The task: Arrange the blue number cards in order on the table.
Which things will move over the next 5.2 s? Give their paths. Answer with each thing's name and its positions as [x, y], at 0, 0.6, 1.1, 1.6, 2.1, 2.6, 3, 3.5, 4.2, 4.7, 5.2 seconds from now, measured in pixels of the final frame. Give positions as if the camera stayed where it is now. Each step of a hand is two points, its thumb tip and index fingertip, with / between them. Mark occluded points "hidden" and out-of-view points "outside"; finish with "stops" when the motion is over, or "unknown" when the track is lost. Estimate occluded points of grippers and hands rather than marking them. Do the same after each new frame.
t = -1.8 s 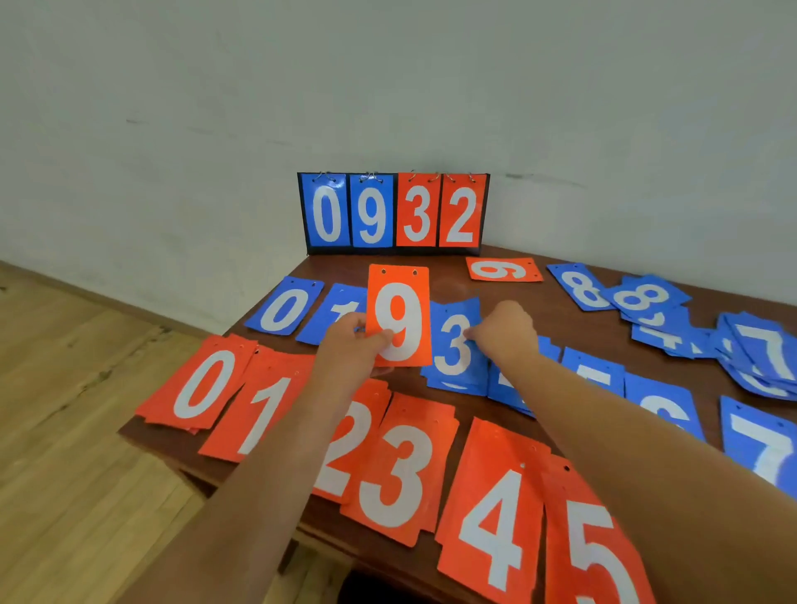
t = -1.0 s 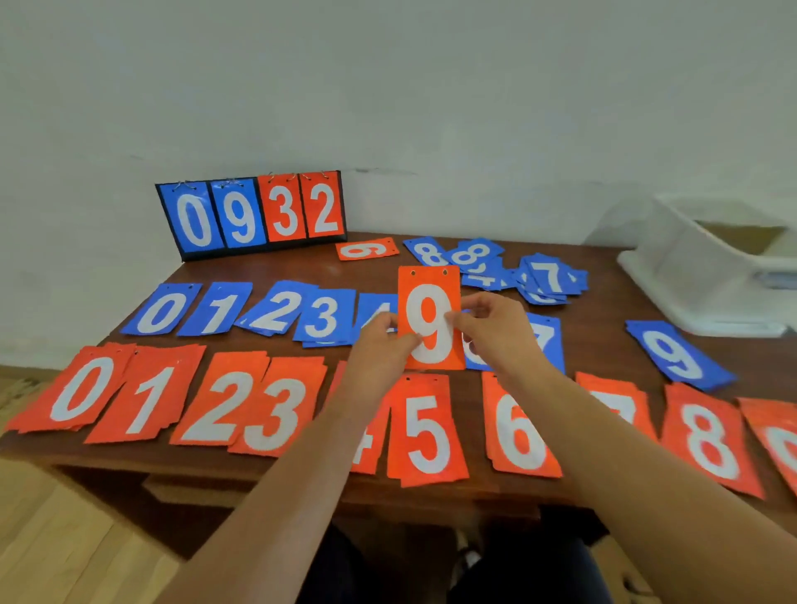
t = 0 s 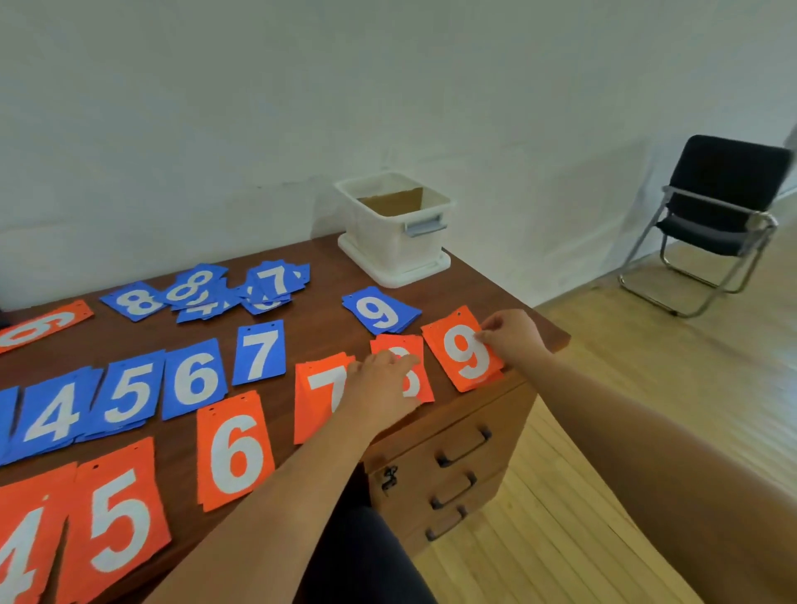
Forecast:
blue 7 card: [273, 280] [273, 280] [273, 280] [290, 278] [261, 264] [200, 299] [193, 313] [152, 316] hidden hidden hidden
blue 7 card: hidden hidden hidden hidden hidden [288, 273] [194, 281] [209, 337] [265, 330] [273, 354] [274, 357]
left hand: [417, 398]/[417, 356] [367, 336]/[357, 325] [245, 296]/[243, 292] [265, 288]/[247, 281] [248, 263]/[252, 264] [182, 291]/[177, 288] [163, 297]/[169, 290] [173, 326]/[167, 317] [239, 334]/[228, 325] [247, 346]/[238, 339] [184, 291]/[174, 288]
right hand: [478, 330]/[481, 331] [422, 307]/[430, 304] [305, 286]/[315, 280] [297, 279]/[315, 264] [272, 264]/[280, 275] [276, 275]/[278, 280] [219, 295]/[205, 288] [188, 328]/[211, 304] [269, 315]/[279, 323] [275, 336]/[287, 332] [263, 287]/[271, 281]

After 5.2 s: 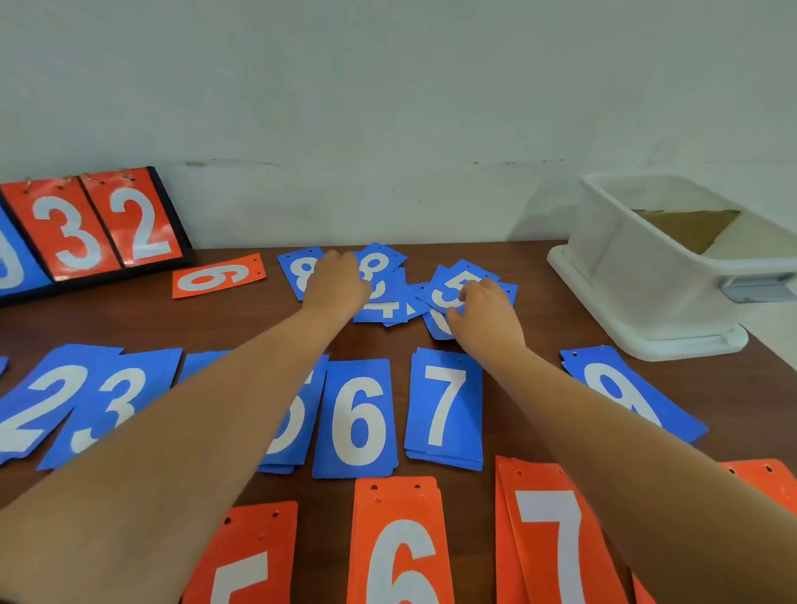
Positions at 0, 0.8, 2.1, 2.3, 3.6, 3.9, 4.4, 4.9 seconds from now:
blue 8 card: [371, 265] [369, 278] [339, 406] [370, 391] [553, 383] [525, 396] [527, 403] [527, 403]
blue 5 card: [456, 288] [437, 245] [109, 385] [221, 392] [288, 405] stops
blue 0 card: [441, 324] [441, 324] [441, 324] [441, 324] [441, 324] [441, 324] [441, 324] [451, 310]
left hand: [360, 280]/[350, 271] [355, 286]/[360, 276] [96, 389]/[76, 388] [206, 390]/[188, 386] [463, 455]/[460, 402] [476, 450]/[467, 406] [430, 320]/[423, 302] [440, 327]/[433, 306]
right hand: [456, 304]/[464, 296] [469, 258]/[461, 262] [365, 376]/[398, 409] [385, 366]/[414, 393] [572, 364]/[579, 368] [548, 384]/[565, 377] [496, 317]/[511, 319] [467, 326]/[482, 321]

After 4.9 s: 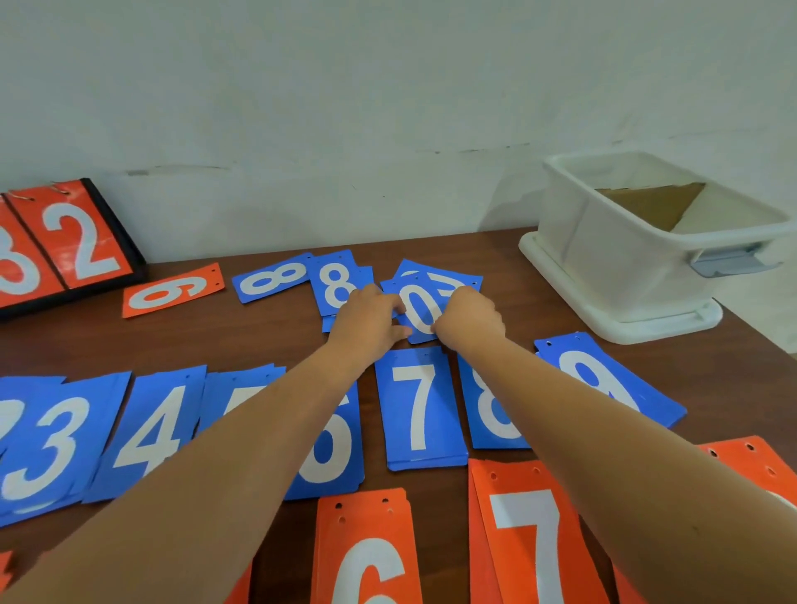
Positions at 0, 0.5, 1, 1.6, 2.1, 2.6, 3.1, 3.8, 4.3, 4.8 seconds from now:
blue 0 card: [420, 308] [404, 262] [362, 286] [322, 338] [324, 570] [355, 577] [175, 433] hidden hidden hidden
blue 0 card: [443, 281] [434, 285] [424, 289] [384, 304] [434, 587] [494, 512] [219, 542] outside outside outside
left hand: [410, 326]/[401, 305] [400, 277]/[393, 274] [348, 302]/[349, 296] [296, 367]/[306, 352] outside/[322, 569] outside outside/[182, 549] outside outside outside
right hand: [438, 323]/[453, 316] [424, 279]/[425, 297] [449, 297]/[457, 297] [449, 273]/[433, 285] [482, 544]/[522, 491] [536, 526]/[540, 504] [262, 495]/[273, 479] outside outside outside

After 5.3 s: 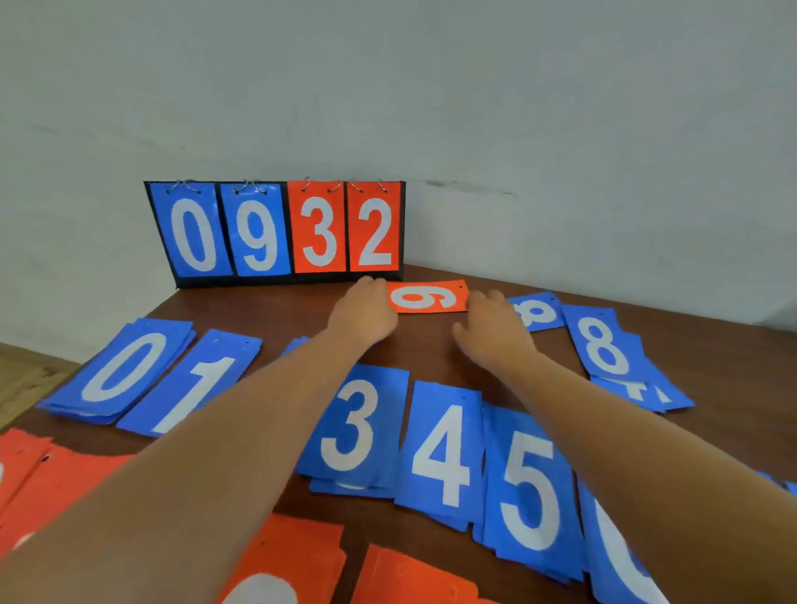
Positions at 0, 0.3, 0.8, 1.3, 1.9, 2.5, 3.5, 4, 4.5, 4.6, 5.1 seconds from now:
orange 6 card: [426, 298] [435, 298] [409, 300] [485, 346] [607, 480] [725, 552] [792, 562] outside outside outside outside
blue 8 card: [536, 311] [526, 307] [527, 302] [565, 347] [665, 578] outside outside stops
left hand: [390, 308]/[385, 297] [424, 302]/[403, 274] [391, 305]/[371, 274] [461, 382]/[470, 361] outside/[651, 596] outside/[718, 565] outside outside outside outside [616, 370]/[612, 370]
right hand: [461, 320]/[473, 309] [488, 315]/[502, 314] [545, 301]/[531, 295] [637, 414]/[604, 370] outside outside outside outside outside outside [712, 399]/[728, 405]

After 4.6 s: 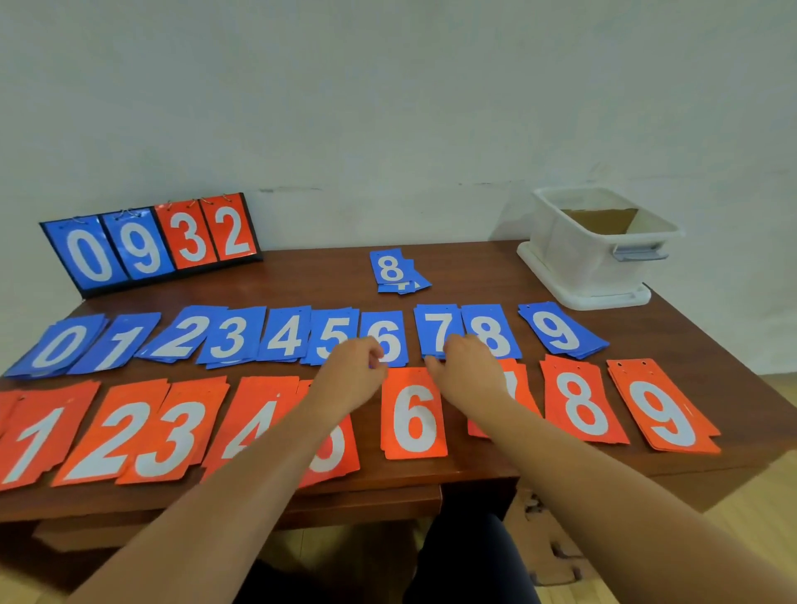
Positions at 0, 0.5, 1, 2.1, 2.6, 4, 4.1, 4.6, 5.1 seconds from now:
blue 8 card: [390, 268] [390, 268] [390, 264] [361, 260] [413, 275] [488, 324] stops
blue 4 card: [398, 286] [398, 286] [394, 285] [353, 213] [325, 265] [397, 284] [373, 285] [284, 327] [297, 341]
left hand: [383, 361]/[383, 355] [375, 272]/[375, 273] [376, 280]/[370, 270] [353, 251]/[349, 246] [323, 261]/[322, 264] [382, 289]/[388, 286] [358, 292]/[357, 283] [269, 324]/[270, 313] [290, 315]/[294, 316]
right hand: [430, 352]/[446, 354] [421, 274]/[430, 276] [395, 277]/[412, 274] [373, 286]/[381, 281] [423, 265]/[434, 276] [418, 276]/[417, 282] [394, 280]/[396, 286] [306, 341]/[322, 335] [333, 312]/[341, 303]

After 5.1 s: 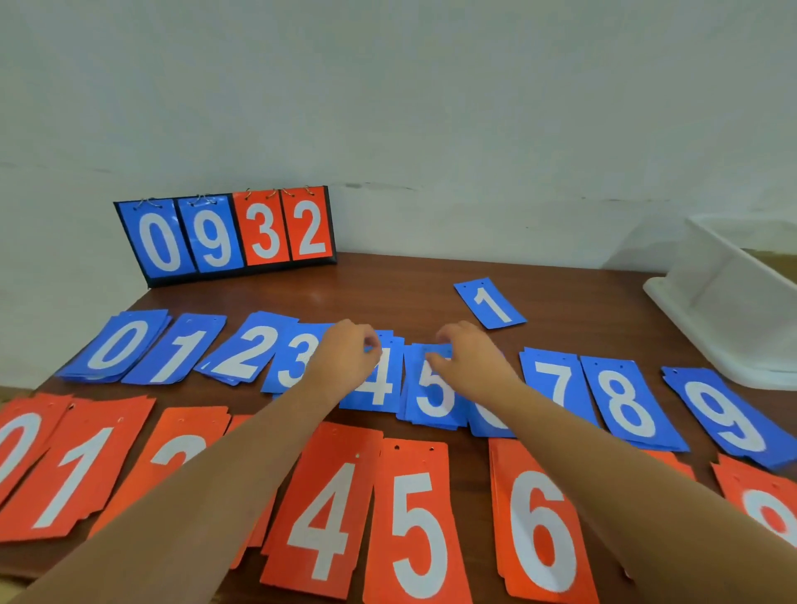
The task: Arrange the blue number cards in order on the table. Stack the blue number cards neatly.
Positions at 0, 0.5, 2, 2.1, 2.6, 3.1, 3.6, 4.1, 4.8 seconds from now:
blue 0 card: [118, 344] [118, 344] [118, 344] [118, 344] [118, 344] [118, 344] [118, 344] [118, 344] [98, 322]
blue 1 card: [489, 304] [491, 295] [397, 325] [383, 294] [340, 182] [163, 201] [119, 264] [101, 259] [101, 259]
left hand: [374, 345]/[378, 346] [472, 295]/[465, 302] [362, 323]/[365, 322] [351, 303]/[356, 304] [302, 269]/[305, 264] [168, 293]/[168, 284] [138, 324]/[153, 326] [128, 336]/[114, 326] [110, 318]/[106, 320]
right hand: [428, 350]/[435, 337] [485, 316]/[517, 302] [432, 329]/[424, 334] [414, 309]/[408, 312] [372, 262]/[367, 261] [240, 287]/[242, 297] [203, 324]/[207, 329] [153, 311]/[184, 297] [116, 296]/[118, 296]

